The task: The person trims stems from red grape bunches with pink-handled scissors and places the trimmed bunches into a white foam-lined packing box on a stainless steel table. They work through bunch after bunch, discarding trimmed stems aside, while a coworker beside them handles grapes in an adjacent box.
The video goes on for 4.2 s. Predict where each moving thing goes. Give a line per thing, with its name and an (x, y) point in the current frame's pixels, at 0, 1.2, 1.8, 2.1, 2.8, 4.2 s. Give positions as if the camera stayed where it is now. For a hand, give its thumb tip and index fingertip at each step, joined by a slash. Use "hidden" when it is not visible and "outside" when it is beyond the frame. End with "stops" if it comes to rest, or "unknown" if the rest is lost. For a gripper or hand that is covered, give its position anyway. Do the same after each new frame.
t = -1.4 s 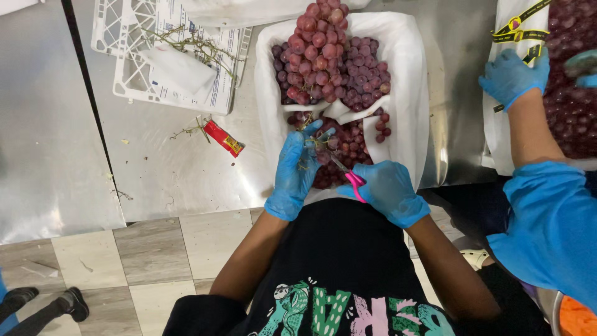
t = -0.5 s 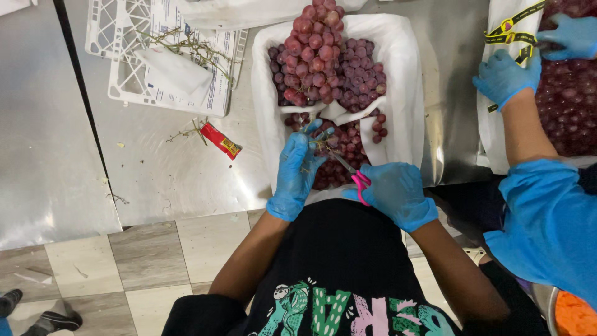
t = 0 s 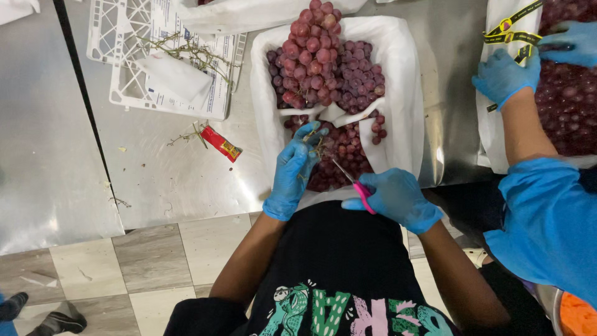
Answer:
pink-handled scissors: (356, 186) (366, 167) (365, 145) (365, 145) (347, 177) (361, 167)
green stem sprig with a few grapes: (317, 144) (326, 160) (334, 152) (333, 149) (317, 140) (319, 140)
left hand: (303, 146)/(312, 158) (311, 154)/(313, 164) (324, 153)/(327, 131) (342, 163)/(345, 147) (318, 141)/(321, 133) (328, 140)/(336, 132)
right hand: (349, 206)/(367, 195) (352, 175)/(352, 171) (355, 155)/(347, 140) (353, 152)/(345, 139) (343, 187)/(335, 190) (354, 182)/(374, 172)

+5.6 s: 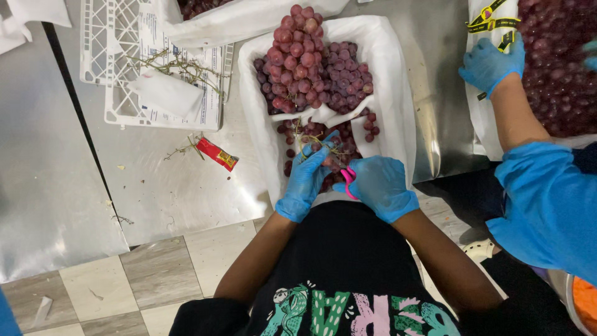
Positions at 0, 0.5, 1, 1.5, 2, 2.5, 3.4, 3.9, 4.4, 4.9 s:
pink-handled scissors: (345, 173) (355, 175) (349, 169) (354, 175) (350, 179) (347, 179) (338, 164) (324, 154) (329, 161) (336, 172)
green stem sprig with a few grapes: (318, 146) (312, 144) (317, 146) (309, 148) (306, 150) (303, 151) (282, 147) (289, 147) (288, 146) (297, 141)
left hand: (323, 148)/(327, 145) (311, 146)/(319, 142) (322, 154)/(331, 148) (306, 150)/(314, 147) (302, 158)/(310, 152) (300, 160)/(310, 156) (290, 144)/(300, 146) (304, 149)/(305, 148) (300, 149)/(299, 145) (314, 148)/(305, 141)
right hand: (336, 187)/(357, 177) (350, 187)/(355, 195) (338, 184)/(353, 188) (350, 189)/(352, 191) (343, 193)/(347, 198) (337, 191)/(344, 195) (325, 174)/(349, 182) (309, 162)/(332, 167) (318, 172)/(340, 172) (326, 186)/(346, 182)

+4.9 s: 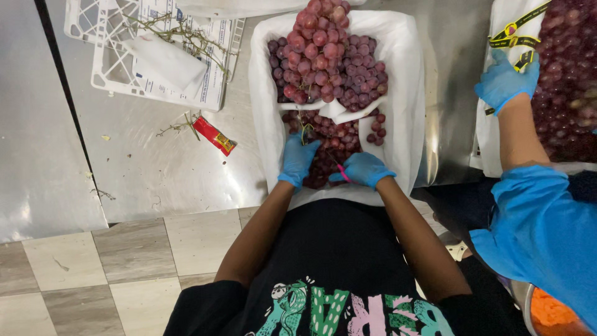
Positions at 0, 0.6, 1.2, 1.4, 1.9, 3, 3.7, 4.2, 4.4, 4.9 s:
pink-handled scissors: (340, 168) (353, 161) (343, 175) (340, 173) (350, 154) (346, 139) (361, 163) (344, 168) (344, 168) (345, 176)
green stem sprig with a few grapes: (304, 132) (310, 140) (300, 135) (304, 138) (296, 140) (267, 141) (292, 127) (307, 129) stops
left hand: (320, 141)/(312, 133) (322, 155)/(317, 145) (315, 144)/(319, 143) (319, 151)/(323, 145) (310, 153)/(303, 145) (280, 145)/(289, 143) (294, 129)/(306, 118) (313, 135)/(325, 124) (317, 138)/(327, 124) (306, 134)/(320, 124)
right hand: (328, 181)/(348, 179) (339, 166)/(349, 178) (337, 189)/(339, 191) (336, 187)/(337, 189) (340, 167)/(345, 155) (333, 143)/(340, 137) (356, 171)/(349, 179) (356, 171)/(339, 189) (343, 176)/(343, 191) (359, 179)/(339, 200)

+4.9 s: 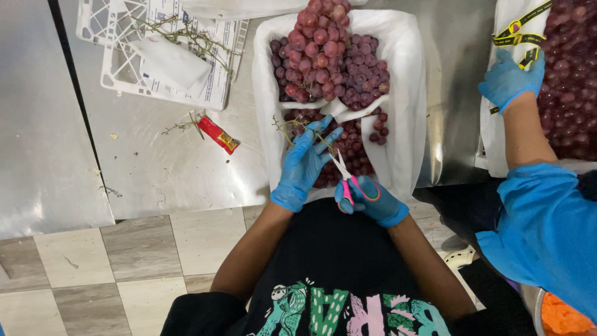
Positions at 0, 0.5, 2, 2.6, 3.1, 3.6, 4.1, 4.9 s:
pink-handled scissors: (347, 177) (348, 175) (403, 123) (391, 113) (366, 127) (382, 96) (324, 26) (404, 49)
green stem sprig with a few grapes: (306, 129) (310, 133) (374, 151) hidden hidden hidden hidden hidden
large light-red grape bunch: (317, 49) (317, 49) (317, 49) (317, 49) (317, 49) (317, 49) (329, 52) (357, 53)
left hand: (307, 134)/(321, 124) (313, 138)/(325, 127) (355, 172)/(354, 159) (378, 141)/(370, 133) (386, 149)/(386, 158) (352, 161)/(355, 156) (316, 79)/(306, 54) (335, 118)/(338, 108)
right hand: (361, 180)/(341, 201) (349, 176)/(347, 194) (389, 137)/(390, 128) (375, 118)/(385, 104) (351, 131)/(365, 111) (361, 106)/(367, 94) (313, 37)/(312, 3) (381, 52)/(397, 28)

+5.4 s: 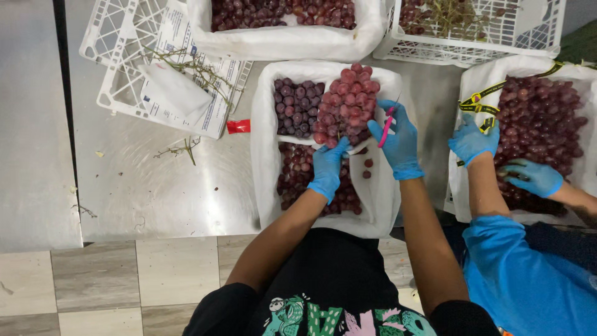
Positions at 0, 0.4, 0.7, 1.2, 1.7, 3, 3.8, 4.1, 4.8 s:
pink-handled scissors: (389, 119) (400, 142) (402, 150) (365, 169) (357, 171) (316, 170) (309, 172) (311, 169) (316, 168)
large light-red grape bunch: (347, 106) (346, 96) (347, 91) (333, 99) (318, 107) (316, 124) (319, 129) (318, 129) (314, 128)
left hand: (348, 133)/(348, 139) (330, 115)/(326, 116) (334, 89)/(330, 89) (306, 74)/(313, 80) (286, 93)/(293, 101) (299, 156)/(292, 134) (298, 156)/(293, 142) (298, 158)/(292, 144) (307, 158)/(291, 147)
right hand: (369, 122)/(382, 102) (381, 148)/(394, 129) (384, 158)/(388, 145) (352, 182)/(351, 177) (345, 184)/(344, 179) (305, 181)/(321, 188) (291, 171)/(304, 186) (294, 173)/(310, 183) (306, 182)/(326, 168)

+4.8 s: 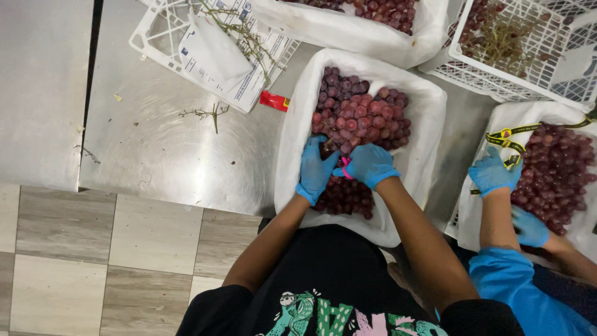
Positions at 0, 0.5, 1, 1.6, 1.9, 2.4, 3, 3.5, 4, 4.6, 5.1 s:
pink-handled scissors: (344, 162) (343, 158) (361, 185) (347, 177) (345, 173) (347, 171) (347, 174) (348, 175) (349, 176) (359, 191) (353, 195)
left hand: (339, 150)/(325, 134) (342, 151)/(328, 138) (332, 156)/(323, 139) (328, 150)/(325, 142) (327, 147)/(326, 141) (328, 149)/(329, 148) (325, 155)/(325, 151) (341, 161)/(329, 149) (342, 168)/(328, 154) (340, 169)/(331, 161) (340, 176)/(333, 172)
right hand: (332, 175)/(354, 165) (338, 163)/(351, 157) (349, 203)/(367, 202) (333, 188)/(348, 191) (331, 186)/(346, 179) (333, 182)/(349, 188) (334, 187)/(351, 183) (341, 167)/(335, 185) (337, 168)/(333, 182) (346, 188)/(349, 203) (341, 197)/(345, 208)

